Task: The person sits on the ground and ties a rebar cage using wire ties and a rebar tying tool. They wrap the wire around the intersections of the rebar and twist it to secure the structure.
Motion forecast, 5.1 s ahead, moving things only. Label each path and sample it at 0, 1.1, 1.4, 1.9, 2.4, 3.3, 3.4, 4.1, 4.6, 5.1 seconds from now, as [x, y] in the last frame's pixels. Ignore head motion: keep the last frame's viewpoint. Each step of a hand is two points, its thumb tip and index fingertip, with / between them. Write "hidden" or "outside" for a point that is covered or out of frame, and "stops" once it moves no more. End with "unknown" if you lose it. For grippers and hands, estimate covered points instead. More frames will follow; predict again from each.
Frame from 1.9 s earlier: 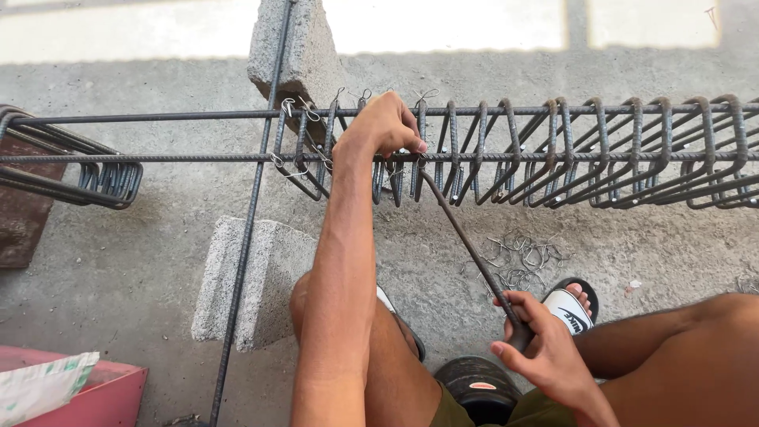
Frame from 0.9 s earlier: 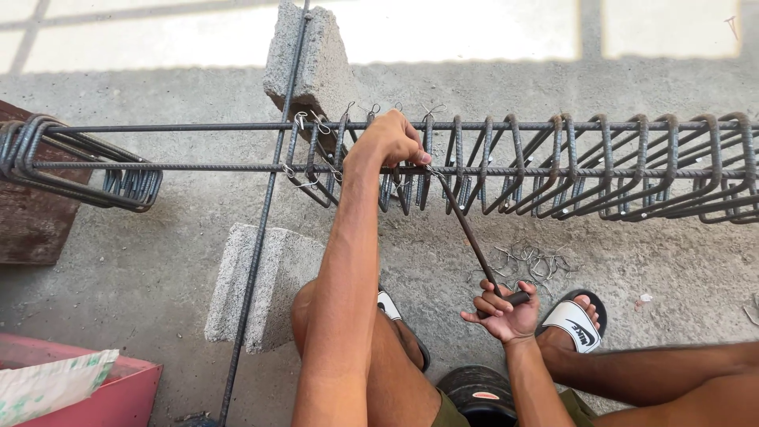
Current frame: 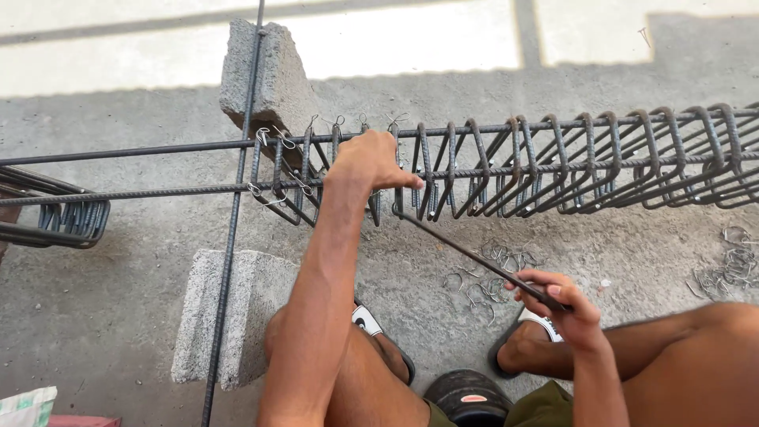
T-handled rebar tying hook: [480, 262] [461, 315] [459, 290] [446, 299] [440, 308] [436, 316] [437, 316] [421, 278] [380, 224] [388, 215]
left hand: [415, 182]/[387, 178] [418, 185]/[384, 173] [411, 166]/[377, 171] [424, 196]/[381, 175] [412, 197]/[383, 176] [384, 179]/[379, 185] [383, 178]/[376, 184] [389, 156]/[375, 161] [367, 133]/[358, 142] [363, 133]/[353, 143]
right hand: [555, 296]/[509, 283] [513, 337]/[502, 335] [510, 344]/[492, 327] [503, 349]/[486, 334] [496, 353]/[481, 340] [486, 358]/[476, 347] [485, 359]/[475, 347] [441, 363]/[435, 327] [371, 297]/[382, 266] [381, 298]/[389, 264]

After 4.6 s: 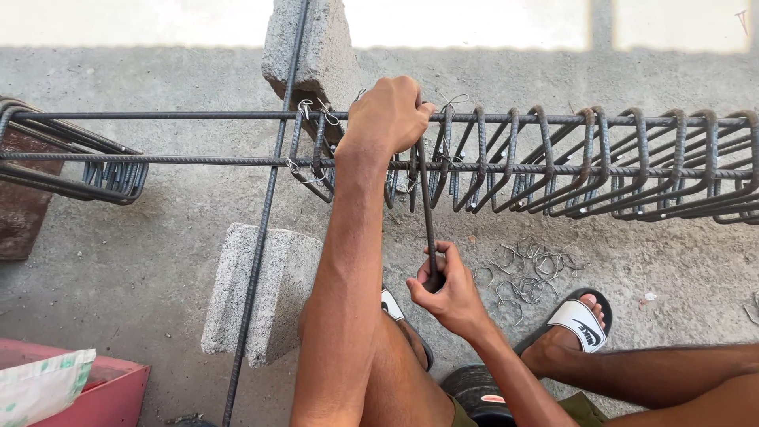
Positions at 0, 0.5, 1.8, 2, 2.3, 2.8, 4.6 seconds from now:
T-handled rebar tying hook: [428, 208] [435, 198] [471, 195] [478, 200] [484, 204] [594, 247] [728, 169]
left hand: [426, 109]/[414, 118] [421, 108]/[408, 118] [463, 162]/[424, 144] [454, 166]/[434, 154] [450, 132]/[435, 137] [438, 168]/[435, 157] [483, 291]/[466, 285]
right hand: [411, 284]/[424, 252] [422, 285]/[433, 251] [463, 272]/[463, 240] [470, 277]/[468, 246] [475, 282]/[473, 252] [573, 341]/[570, 298] [719, 292]/[735, 241]

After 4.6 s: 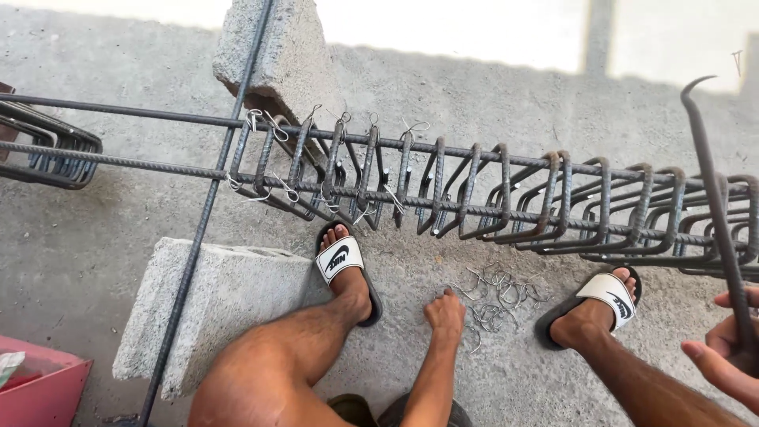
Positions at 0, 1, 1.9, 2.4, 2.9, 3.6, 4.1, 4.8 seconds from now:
T-handled rebar tying hook: [720, 225] [671, 212] [746, 230] stops
thin silver tie wire: hidden hidden [669, 243] [689, 272] [706, 268] [629, 335] [611, 338] [602, 328]
left hand: [458, 305]/[442, 297] [474, 330]/[472, 338] [664, 300]/[680, 291] [697, 261]/[644, 301] [681, 249]/[640, 292] [609, 321]/[568, 335] [590, 333]/[563, 341] [569, 331]/[554, 340]
right hand: [692, 350]/[717, 298] [647, 279]/[675, 228] [672, 291]/[641, 263] [691, 299]/[662, 307] [716, 284]/[705, 342] [648, 361]/[686, 399] [637, 335]/[630, 406] [603, 339]/[652, 393]

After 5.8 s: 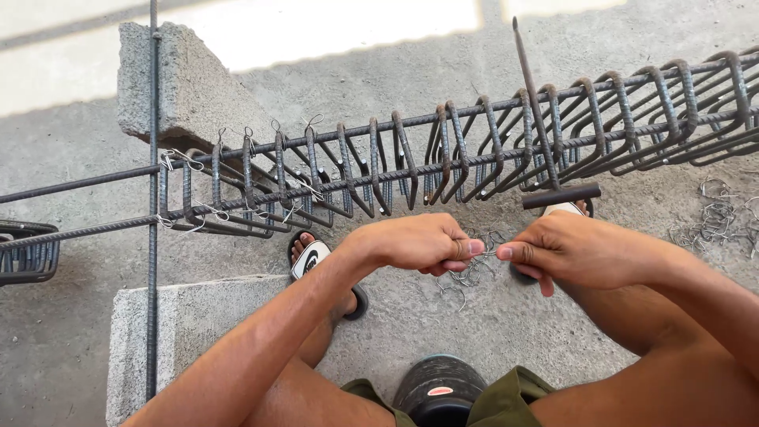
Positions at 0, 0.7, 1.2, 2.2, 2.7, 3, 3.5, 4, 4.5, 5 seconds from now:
thin silver tie wire: [490, 250] [489, 226] [498, 237] [485, 196] [483, 198] [492, 197] [497, 186] [489, 186] [487, 187] [496, 175]
left hand: [483, 245]/[441, 264] [482, 218]/[468, 259] [488, 244]/[469, 258] [466, 172]/[481, 200] [460, 163]/[479, 196] [485, 181]/[498, 203] [484, 162]/[499, 187] [455, 144]/[485, 181] [449, 139]/[475, 180] [489, 152]/[504, 179]
right hand: [500, 256]/[552, 286] [505, 235]/[509, 225] [505, 245]/[521, 255] [511, 225]/[502, 228] [507, 225]/[502, 234] [504, 209]/[516, 245] [525, 205]/[520, 230] [522, 220]/[513, 240] [523, 221]/[513, 242] [514, 182]/[518, 222]

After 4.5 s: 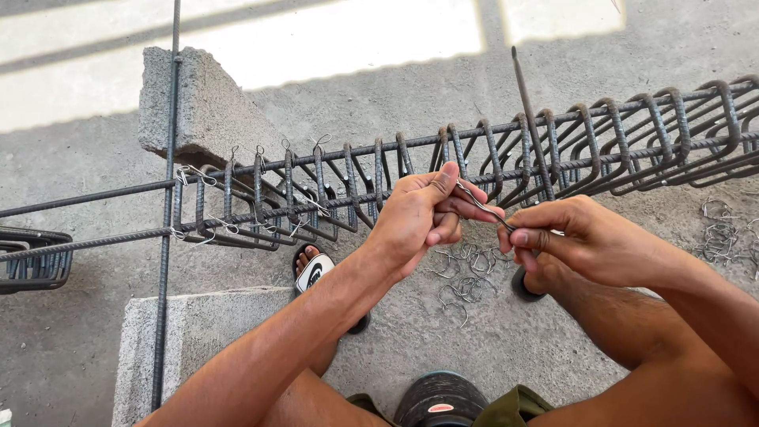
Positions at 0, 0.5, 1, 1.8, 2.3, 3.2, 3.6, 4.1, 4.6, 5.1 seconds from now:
thin silver tie wire: [487, 209] [496, 198] [493, 190] [490, 182] [489, 197] [468, 176] [395, 164] [373, 153] [371, 149] [364, 149]
left hand: [451, 163]/[476, 202] [489, 179]/[503, 203] [467, 163]/[479, 185] [454, 159]/[449, 199] [456, 163]/[473, 192] [441, 152]/[423, 199] [349, 114]/[351, 119] [359, 143]/[359, 148] [362, 146]/[360, 149] [353, 131]/[358, 133]
right hand: [523, 242]/[514, 262] [514, 204]/[518, 242] [510, 221]/[513, 217] [531, 217]/[525, 205] [532, 232]/[517, 231] [507, 199]/[503, 194] [428, 178]/[436, 181] [395, 154]/[409, 162] [387, 161]/[396, 163] [397, 156]/[392, 157]

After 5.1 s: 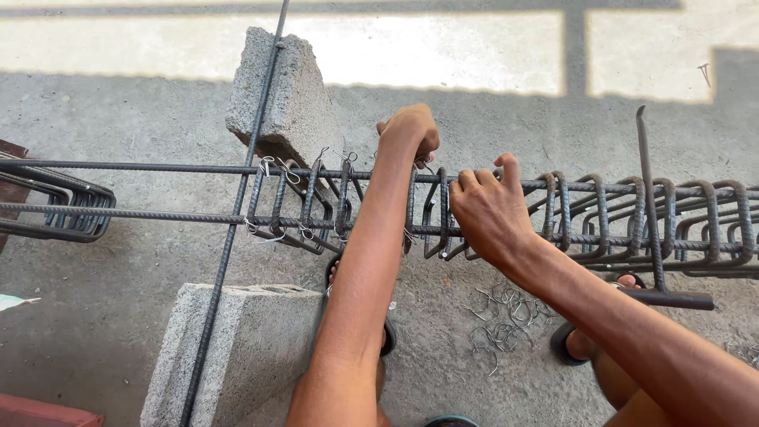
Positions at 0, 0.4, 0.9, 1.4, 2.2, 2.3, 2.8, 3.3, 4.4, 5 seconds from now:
T-handled rebar tying hook: [651, 210] [651, 210] [651, 210] [651, 210] [651, 210] [651, 210] [651, 210] [651, 210] [656, 238] [520, 225]
thin silver tie wire: [434, 176] [434, 161] [435, 163] [434, 163] [448, 155] [448, 156] [443, 155] [446, 168] [437, 167] [437, 168]
left hand: [422, 152]/[427, 155] [449, 137]/[441, 135] [434, 146]/[429, 148] [432, 143]/[431, 149] [444, 144]/[438, 152] [444, 143]/[438, 151] [433, 137]/[435, 151] [453, 163]/[437, 160] [440, 170]/[436, 161] [448, 171]/[439, 164]
right hand: [474, 195]/[468, 194] [475, 172]/[468, 171] [467, 178]/[482, 176] [466, 180]/[477, 167] [450, 158]/[453, 160] [446, 157]/[452, 163] [441, 152]/[454, 164] [456, 167]/[468, 166] [718, 289]/[689, 239] [583, 265]/[560, 230]

